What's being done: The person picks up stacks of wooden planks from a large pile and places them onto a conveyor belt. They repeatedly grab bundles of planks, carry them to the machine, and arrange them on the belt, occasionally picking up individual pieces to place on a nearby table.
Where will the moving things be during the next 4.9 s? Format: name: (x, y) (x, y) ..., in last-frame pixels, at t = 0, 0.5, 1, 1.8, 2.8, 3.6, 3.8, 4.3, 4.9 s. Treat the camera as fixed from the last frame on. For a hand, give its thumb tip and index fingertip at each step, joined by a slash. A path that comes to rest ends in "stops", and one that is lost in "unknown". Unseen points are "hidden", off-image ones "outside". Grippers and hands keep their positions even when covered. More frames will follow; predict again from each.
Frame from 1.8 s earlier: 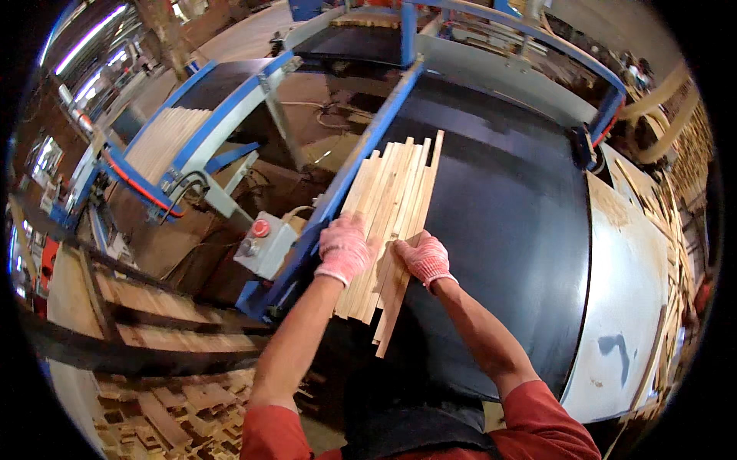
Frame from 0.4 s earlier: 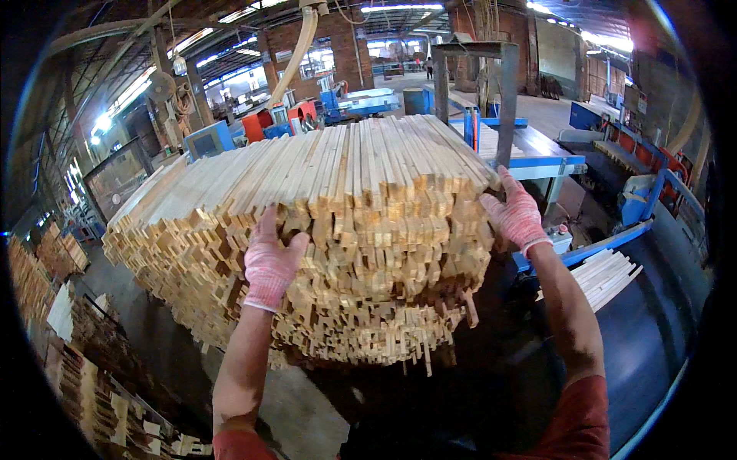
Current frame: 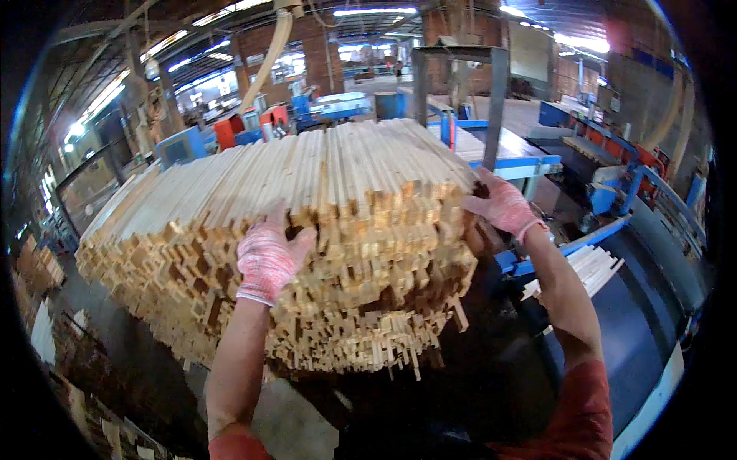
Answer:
wide bundle of pale wooden planks: (374, 164) (389, 161) (393, 159) (403, 221) (420, 260) (409, 239) (456, 256) (639, 332) (618, 369)
left hand: (309, 233)/(276, 202) (295, 224)/(288, 202) (293, 224)/(294, 203) (292, 237)/(302, 220) (321, 311)/(296, 266) (275, 331)/(241, 274) (306, 339)/(272, 272) (552, 352)/(555, 305) (587, 363)/(586, 335)
right hand: (465, 202)/(476, 170) (442, 201)/(463, 171) (450, 201)/(461, 172) (519, 225)/(510, 210) (482, 265)/(483, 222) (471, 319)/(510, 246) (516, 341)/(560, 273) (631, 398)/(653, 371) (611, 417)/(621, 413)

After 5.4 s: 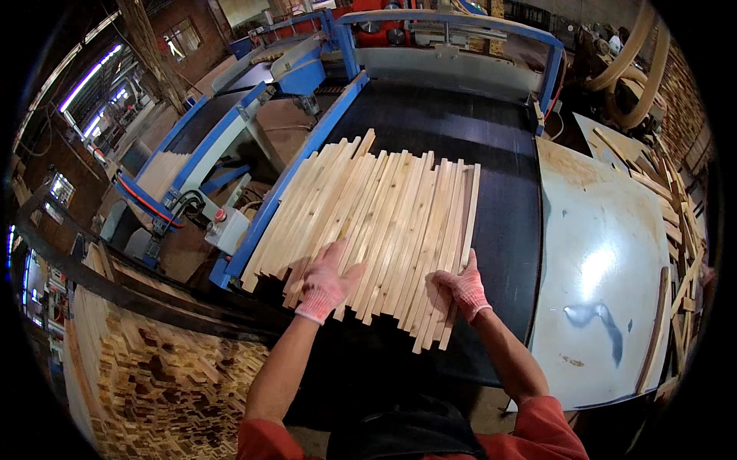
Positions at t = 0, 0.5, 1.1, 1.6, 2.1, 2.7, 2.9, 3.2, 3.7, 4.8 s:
wide bundle of pale and tan wooden planks: hidden hidden hidden hidden (83, 418) (87, 422) (89, 414) (94, 430) hidden hidden
left hand: (361, 270)/(340, 240) (311, 368)/(298, 347) unknown
right hand: (440, 273)/(469, 250) (474, 259)/(482, 242) (139, 434)/(113, 404) (110, 432)/(87, 395) (106, 434)/(82, 396) (94, 413)/(82, 384) (88, 390)/(80, 365) (90, 406)/(84, 385) (112, 438)/(106, 410) outside/(137, 441)

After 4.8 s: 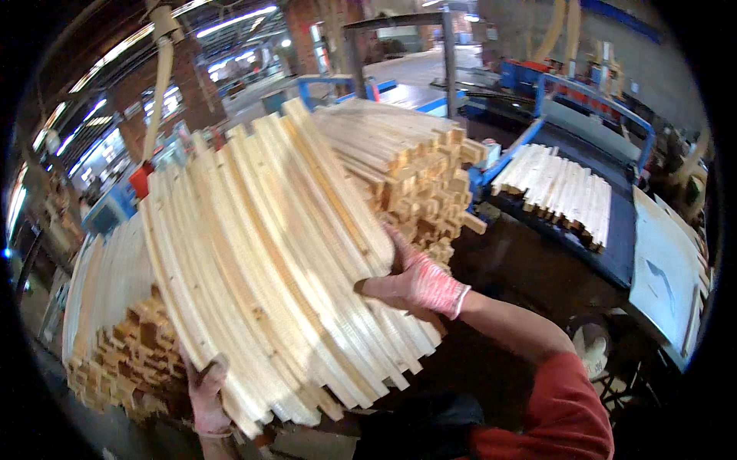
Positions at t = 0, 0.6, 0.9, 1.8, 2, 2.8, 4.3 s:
wide bundle of pale and tan wooden planks: (282, 270) (290, 260) (383, 224) (647, 283) (640, 283) (627, 250) (610, 248)
left hand: (224, 371)/(195, 328) (228, 371)/(207, 343) (297, 356)/(257, 310) (627, 280)/(616, 256) (624, 278)/(612, 259) (617, 253)/(612, 233) (497, 166)/(479, 146)
right hand: (365, 293)/(382, 234) (392, 313)/(400, 233) (488, 303)/(501, 224) (663, 319)/(667, 310) (657, 315)/(662, 310) (650, 269)/(657, 272) (632, 254)/(638, 251)

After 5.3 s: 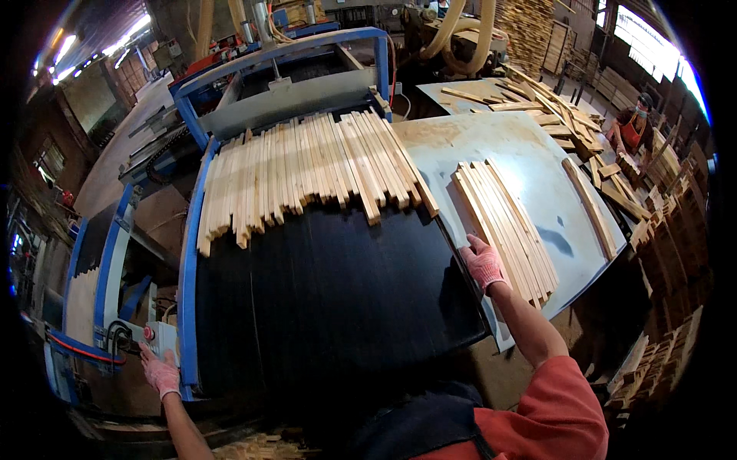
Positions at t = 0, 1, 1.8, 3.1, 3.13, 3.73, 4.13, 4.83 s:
wide bundle of pale and tan wooden planks: (374, 161) (366, 135) (385, 95) hidden hidden hidden hidden hidden
small bundle of wooden planks: (504, 230) (504, 230) (508, 230) (479, 238) (471, 242) (290, 289) (231, 297) (210, 324)
left hand: (167, 354)/(139, 340) (283, 438)/(278, 430) (478, 283)/(458, 260) (482, 265)/(445, 250) (477, 266)/(439, 252) (289, 314)/(253, 313) (259, 411)/(236, 408) outside
right hand: (464, 248)/(471, 236) (415, 183)/(422, 182) (497, 287)/(505, 283) (501, 235)/(513, 241) (497, 238)/(509, 243) (311, 293)/(324, 287) (246, 292)/(252, 296) (286, 381)/(269, 367)

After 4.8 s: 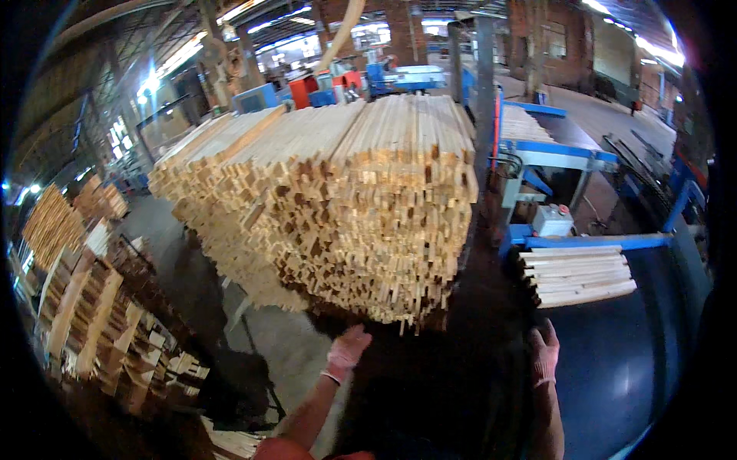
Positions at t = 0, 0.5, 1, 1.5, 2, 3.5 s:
wide bundle of pale wooden planks: (403, 132) (403, 132) (423, 135) (401, 135) (405, 140) (401, 192)
left hand: (365, 346)/(366, 334) (332, 195)/(306, 168) (354, 181)/(330, 146) (342, 171)/(326, 147) (347, 179)/(336, 147) (319, 184)/(331, 178)
right hand: (536, 331)/(544, 316) (503, 202)/(519, 181) (460, 164)/(486, 143) (436, 164)/(461, 140) (444, 169)/(463, 147) (463, 200)/(465, 187)

